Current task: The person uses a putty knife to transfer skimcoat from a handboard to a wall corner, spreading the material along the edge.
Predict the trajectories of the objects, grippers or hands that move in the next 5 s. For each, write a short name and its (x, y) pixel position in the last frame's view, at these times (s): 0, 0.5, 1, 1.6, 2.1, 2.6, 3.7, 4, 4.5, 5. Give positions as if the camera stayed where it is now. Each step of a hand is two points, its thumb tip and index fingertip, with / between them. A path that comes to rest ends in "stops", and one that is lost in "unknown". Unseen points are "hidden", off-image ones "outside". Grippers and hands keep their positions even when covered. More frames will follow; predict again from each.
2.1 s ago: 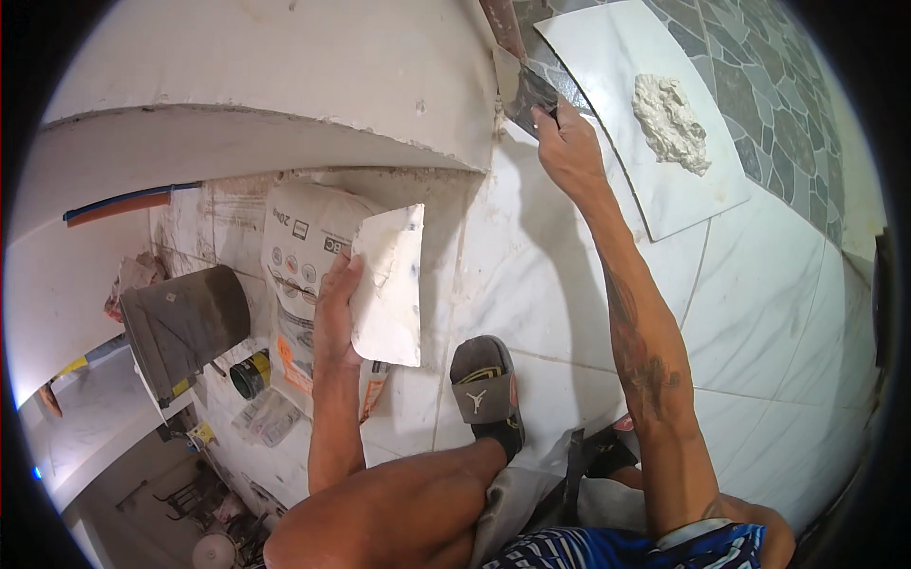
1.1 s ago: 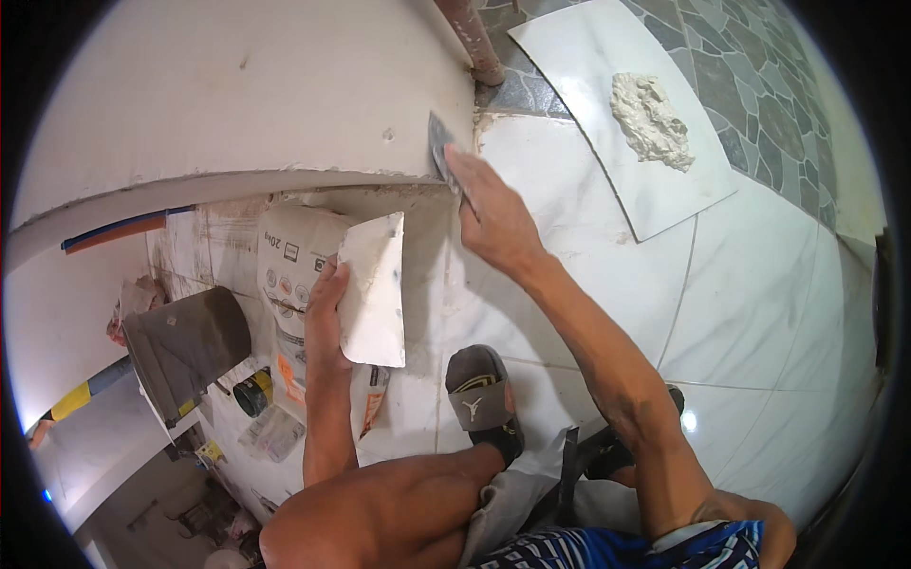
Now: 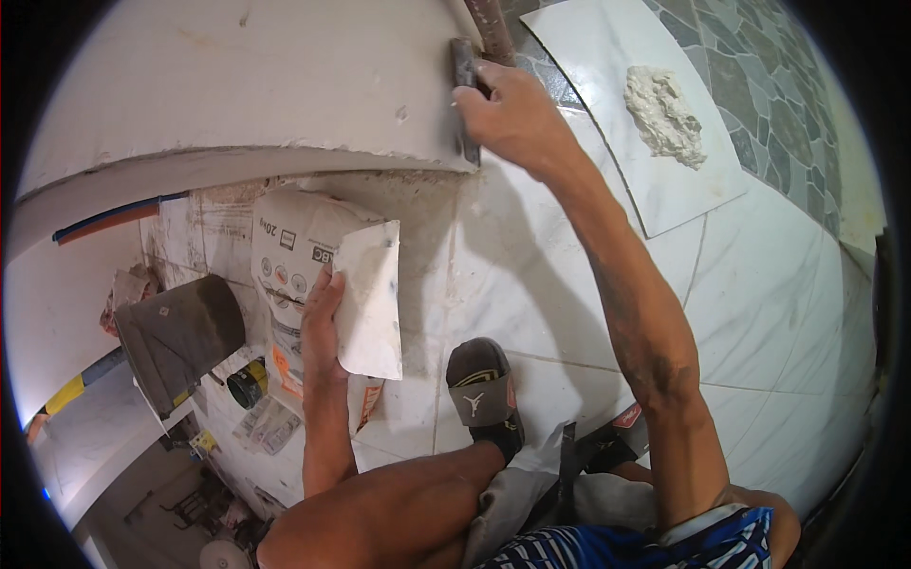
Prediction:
metal putty knife with black grip: (465, 97) (536, 119) (534, 191) (513, 277) (527, 124) (478, 102) (480, 124) (457, 116) (522, 102) (410, 178)
white handboard: (369, 300) (369, 292) (431, 280) (432, 286) (398, 291) (391, 296) (379, 294) (380, 291) (380, 289) (357, 295)
left hand: (339, 277)/(349, 254) (338, 274)/(347, 252) (400, 250)/(418, 232) (405, 253)/(420, 240) (365, 271)/(375, 249) (360, 274)/(371, 256) (346, 276)/(359, 256) (351, 268)/(356, 252) (346, 269)/(359, 248) (331, 278)/(337, 262)
right hand: (461, 99)/(477, 95) (549, 126)/(553, 135) (577, 208)/(544, 175) (550, 309)/(513, 287) (535, 117)/(544, 127) (479, 94)/(488, 103) (477, 122)/(482, 130) (453, 114)/(459, 125) (523, 134)/(517, 132) (412, 233)/(420, 170)

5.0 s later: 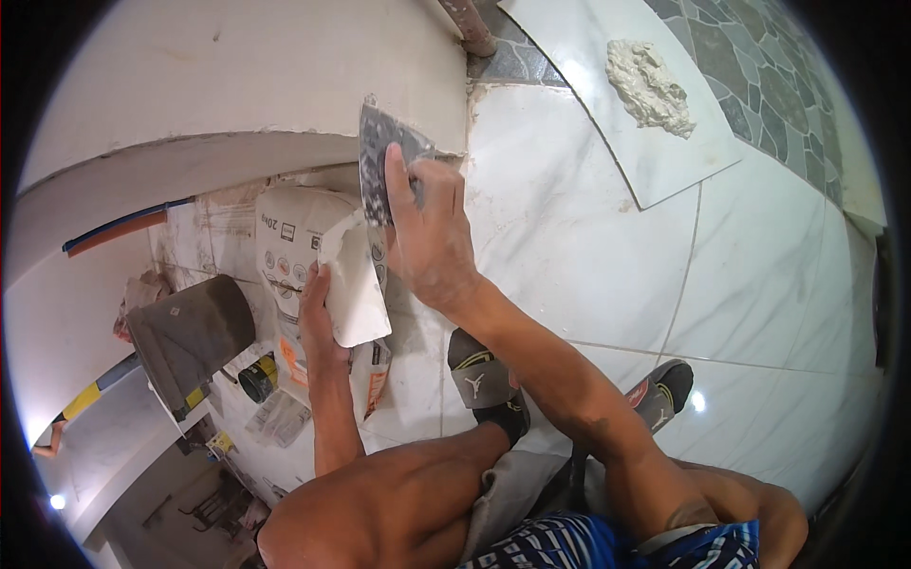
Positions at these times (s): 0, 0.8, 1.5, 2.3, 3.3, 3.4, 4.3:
metal putty knife with black grip: (390, 159) (452, 134) (468, 174) (462, 174) (456, 188) (465, 190) (478, 180)
right hand: (397, 214)/(397, 151) (470, 184)/(456, 146) (460, 210)/(471, 167) (491, 174)/(475, 164) (479, 185)/(466, 172) (487, 189)/(478, 175) (476, 227)/(482, 182)

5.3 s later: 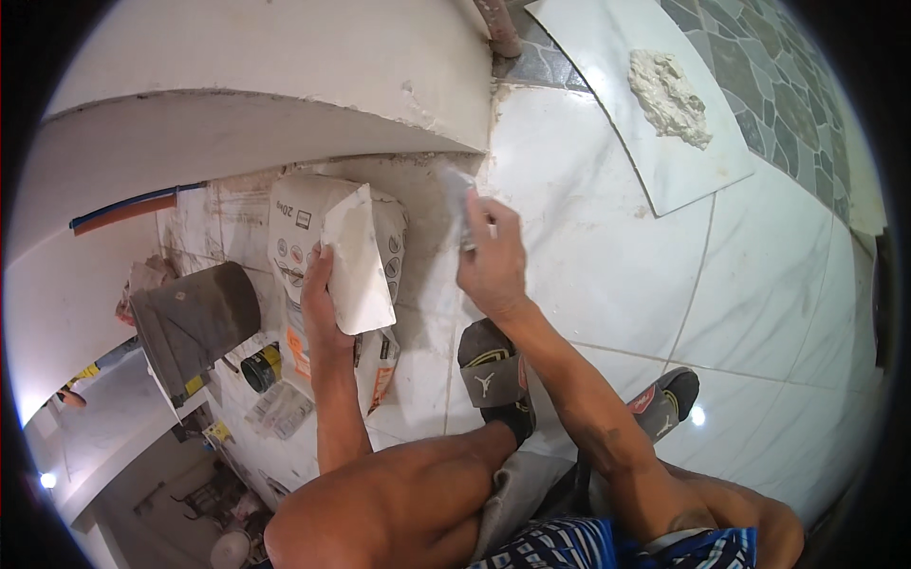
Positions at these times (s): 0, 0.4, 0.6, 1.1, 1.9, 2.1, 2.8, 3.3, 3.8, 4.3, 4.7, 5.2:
metal putty knife with black grip: (458, 203) (478, 138) (461, 132) (508, 103) (471, 9) (452, 53) (490, 231) (511, 247) (522, 21) (483, 10) (457, 53) (501, 163)
white handboard: (357, 262) (364, 260) (364, 260) (364, 257) (377, 261) (376, 258) (415, 253) (420, 251) (409, 258) (396, 274) (388, 268) (378, 264)
left hand: (328, 249)/(338, 233) (333, 248)/(345, 232) (333, 247)/(346, 231) (334, 246)/(347, 229) (347, 248)/(358, 228) (345, 241)/(358, 223) (383, 224)/(396, 208) (391, 225)/(405, 211) (377, 235)/(387, 215) (364, 251)/(374, 231) (357, 245)/(364, 229) (346, 244)/(355, 224)
right hand: (473, 239)/(472, 190) (483, 170)/(488, 164) (495, 169)/(481, 147) (529, 137)/(526, 114) (498, 55)/(476, 19) (489, 101)/(460, 52) (543, 243)/(495, 227) (539, 279)/(510, 259) (550, 49)/(534, 34) (503, 34)/(488, 9) (491, 99)/(467, 49) (516, 173)/(493, 121)

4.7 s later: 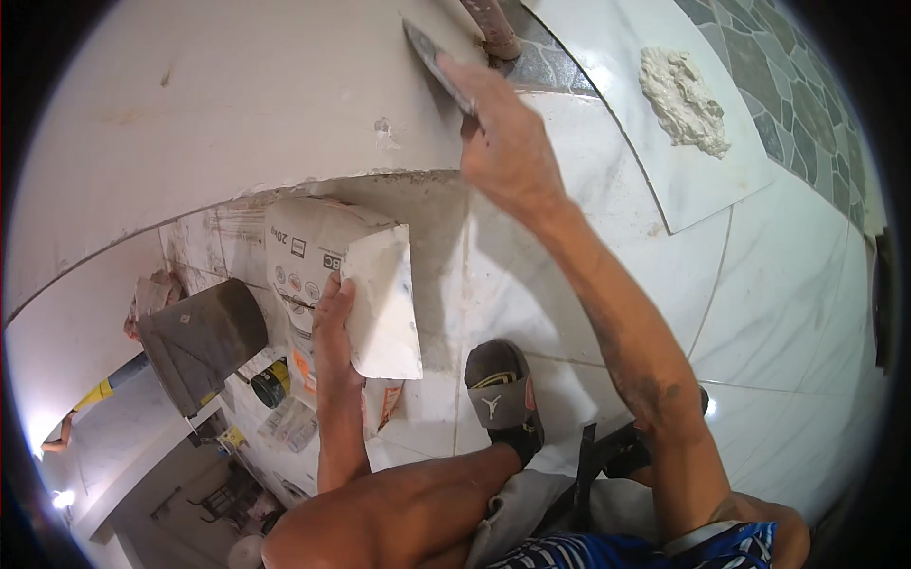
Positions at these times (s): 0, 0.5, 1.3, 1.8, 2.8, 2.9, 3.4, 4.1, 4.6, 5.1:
metal putty knife with black grip: (438, 68) (494, 193) (461, 29) (461, 168) (502, 145) (493, 145) (519, 156) (489, 148) (451, 111) (503, 2)
white handboard: (383, 302) (372, 299) (367, 305) (371, 297) (364, 308) (368, 307) (356, 311) (356, 308) (366, 308) (367, 311)
left hand: (349, 283)/(356, 260) (337, 284)/(347, 257) (332, 286)/(345, 267) (337, 278)/(348, 258) (328, 292)/(338, 263) (331, 291)/(340, 264) (316, 295)/(321, 271) (319, 291)/(325, 268) (330, 291)/(340, 263) (331, 292)/(345, 271)
right hand: (480, 118)/(449, 64) (511, 202)/(483, 147) (494, 81)/(468, 42) (495, 211)/(471, 155) (502, 139)/(508, 149) (488, 140)/(498, 143) (524, 156)/(525, 158) (504, 158)/(503, 160) (451, 117)/(464, 114) (527, 41)/(513, 16)

